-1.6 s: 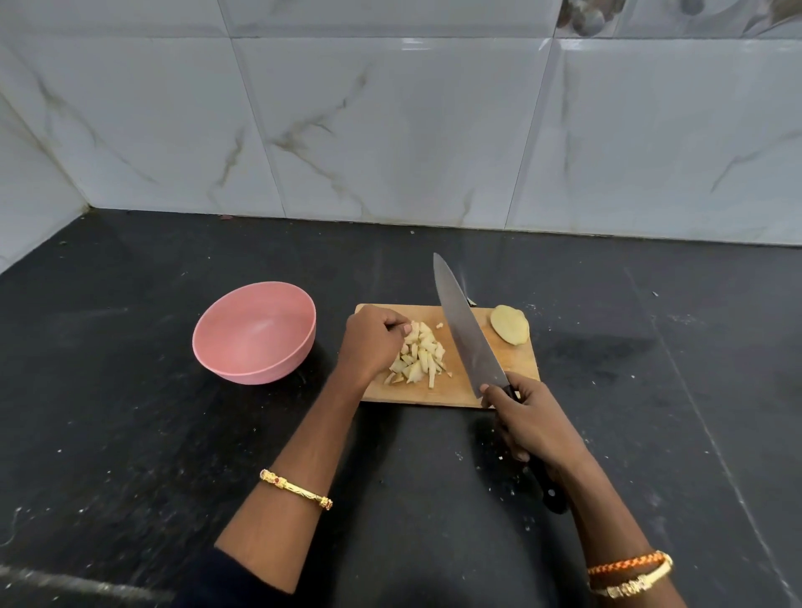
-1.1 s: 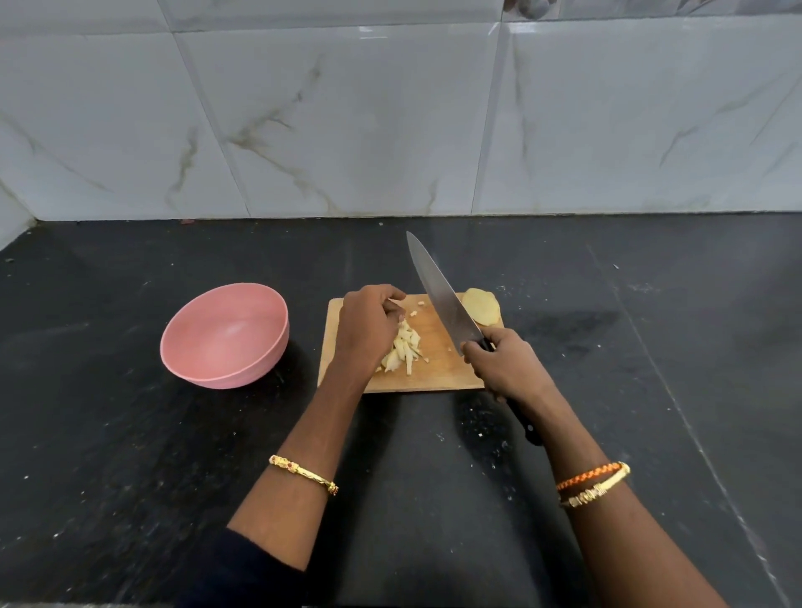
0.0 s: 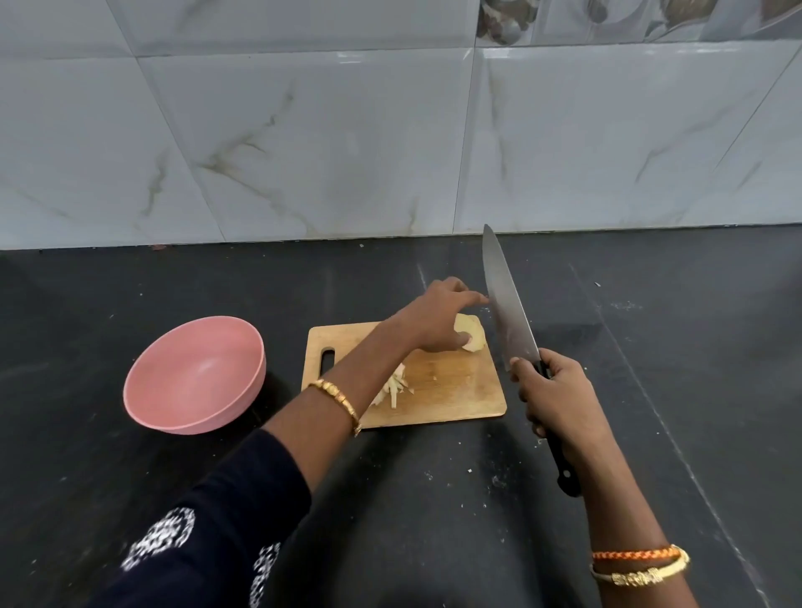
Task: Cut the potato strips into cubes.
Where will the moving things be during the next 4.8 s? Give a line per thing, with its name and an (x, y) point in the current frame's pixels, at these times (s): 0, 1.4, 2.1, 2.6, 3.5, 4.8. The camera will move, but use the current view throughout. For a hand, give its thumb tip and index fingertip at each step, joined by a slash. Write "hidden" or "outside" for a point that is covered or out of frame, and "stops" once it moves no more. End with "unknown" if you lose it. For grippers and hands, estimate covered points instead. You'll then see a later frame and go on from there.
large kitchen knife with black handle: (521, 347) (477, 368) (475, 401) (483, 377) (479, 373) (478, 380)
potato half: (470, 332) (446, 350) (442, 358) stops
left hand: (469, 336)/(484, 298) (453, 381)/(447, 334) (450, 381)/(438, 335) stops
right hand: (516, 361)/(518, 382) (481, 370)/(477, 401) (479, 408)/(476, 435) (484, 374)/(482, 400) (476, 367)/(474, 394) (479, 374)/(474, 400)

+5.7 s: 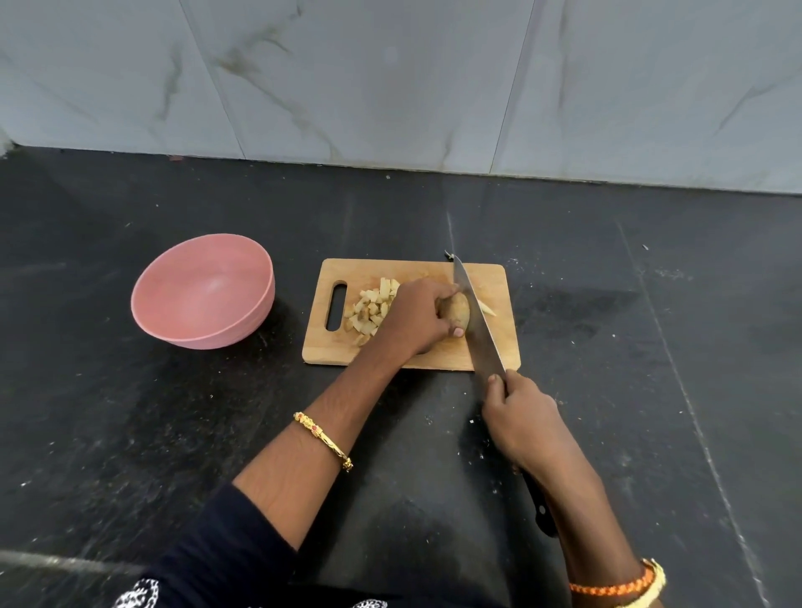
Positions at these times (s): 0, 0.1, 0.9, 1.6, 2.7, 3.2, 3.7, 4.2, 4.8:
large kitchen knife with black handle: (491, 374) (496, 387) (494, 338) (491, 347) (496, 350) (477, 317) (495, 399) (490, 342) (476, 323)
right hand: (494, 370)/(491, 400) (499, 383)/(495, 417) (496, 334)/(492, 365) (491, 339)/(489, 365) (503, 346)/(498, 381) (479, 316)/(474, 337) (495, 400)/(495, 436) (494, 339)/(488, 371) (477, 324)/(473, 345)

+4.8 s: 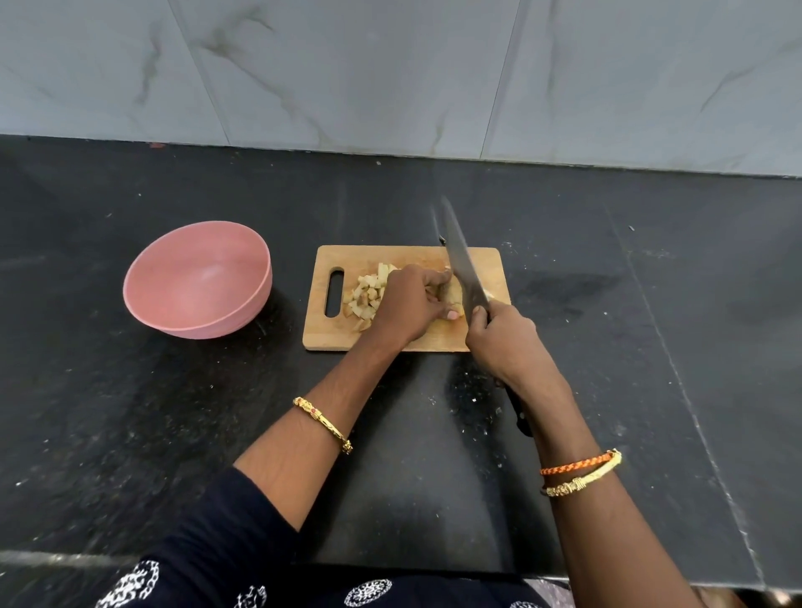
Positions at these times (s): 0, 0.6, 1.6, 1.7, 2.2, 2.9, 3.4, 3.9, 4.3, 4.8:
large kitchen knife with black handle: (476, 305) (511, 380) (474, 298) (472, 292) (482, 353) (480, 323) (489, 314) (475, 330) (475, 327) (503, 348)
potato half: (451, 293) (452, 293) (449, 293) (449, 294) (449, 295) (447, 296) (454, 294) (443, 302) stops
left hand: (455, 317)/(442, 273) (455, 319)/(444, 271) (456, 316)/(444, 270) (454, 316)/(445, 272) (451, 310)/(443, 272) (456, 316)/(444, 270) (468, 317)/(455, 273) (449, 328)/(435, 282) (447, 325)/(432, 286) (465, 242)/(465, 245)
right hand: (477, 305)/(474, 326) (517, 381)/(518, 428) (478, 298)/(474, 323) (474, 291)/(471, 316) (485, 350)/(484, 381) (486, 321)/(482, 352) (495, 314)/(489, 346) (483, 328)/(484, 361) (480, 322)/(482, 354) (509, 353)/(507, 389)

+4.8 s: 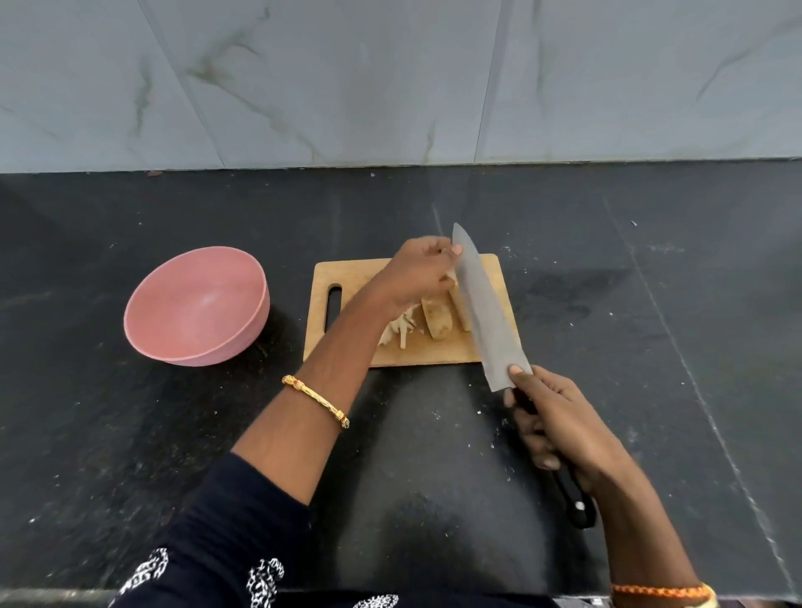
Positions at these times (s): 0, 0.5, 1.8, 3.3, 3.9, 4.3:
large kitchen knife with black handle: (504, 359) (513, 352) (521, 349) (479, 335) (474, 331) (468, 349)
left hand: (460, 252)/(460, 254) (440, 280)/(453, 264) (445, 317)/(461, 274) (452, 332)/(440, 293) (450, 333)/(441, 295) (450, 333)/(435, 305)
right hand: (511, 364)/(511, 401) (517, 356)/(514, 390) (525, 351)/(517, 383) (483, 330)/(485, 362) (478, 322)/(478, 354) (471, 349)/(469, 369)

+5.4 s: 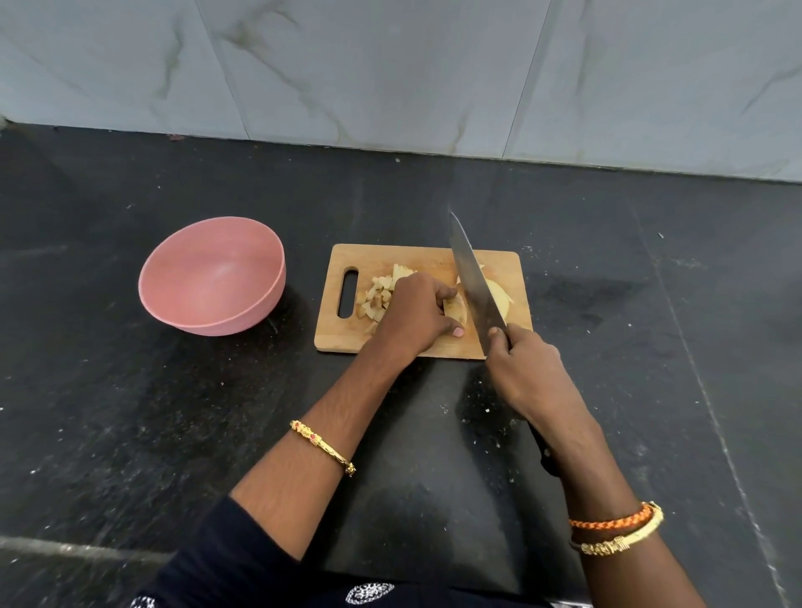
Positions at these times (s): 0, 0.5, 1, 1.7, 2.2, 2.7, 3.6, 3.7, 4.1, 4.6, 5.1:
large kitchen knife with black handle: (491, 328) (489, 333) (510, 390) (482, 323) (480, 339) (508, 350) (476, 316) (477, 318) (488, 374) (504, 368) (480, 340)
right hand: (495, 322)/(487, 348) (489, 324)/(486, 354) (515, 386)/(512, 426) (485, 321)/(479, 351) (480, 337)/(478, 359) (511, 347)/(513, 386) (478, 316)/(475, 338) (478, 316)/(477, 339) (487, 373)/(486, 400) (507, 366)/(501, 404) (484, 345)/(479, 374)

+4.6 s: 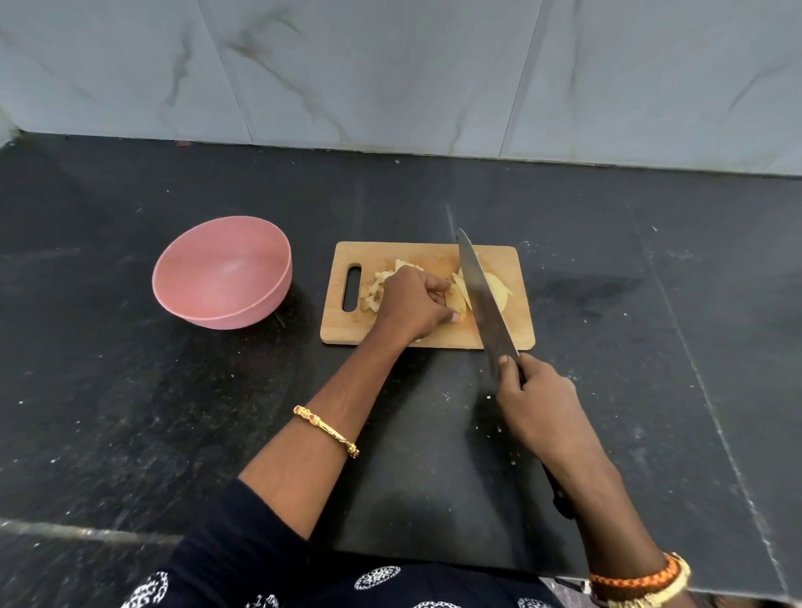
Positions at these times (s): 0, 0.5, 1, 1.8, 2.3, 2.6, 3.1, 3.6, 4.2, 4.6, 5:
large kitchen knife with black handle: (504, 353) (480, 329) (474, 318) (490, 351) (477, 332) (475, 320) (470, 318) (480, 319) (485, 345) (515, 398) (538, 361)
left hand: (461, 317)/(447, 283) (458, 317)/(448, 282) (457, 317)/(447, 282) (457, 316)/(443, 283) (456, 316)/(446, 282) (459, 314)/(448, 281) (454, 311)/(446, 293) (459, 310)/(450, 291) (459, 313)/(453, 298) (458, 313)/(449, 296) (450, 317)/(449, 305)
right hand: (506, 352)/(502, 388) (484, 333)/(480, 361) (476, 319)/(473, 339) (493, 352)/(488, 385) (480, 335)/(476, 364) (478, 323)/(473, 343) (474, 321)/(469, 345) (482, 321)/(477, 345) (486, 342)/(487, 369) (513, 396)/(521, 435) (544, 371)/(545, 409)

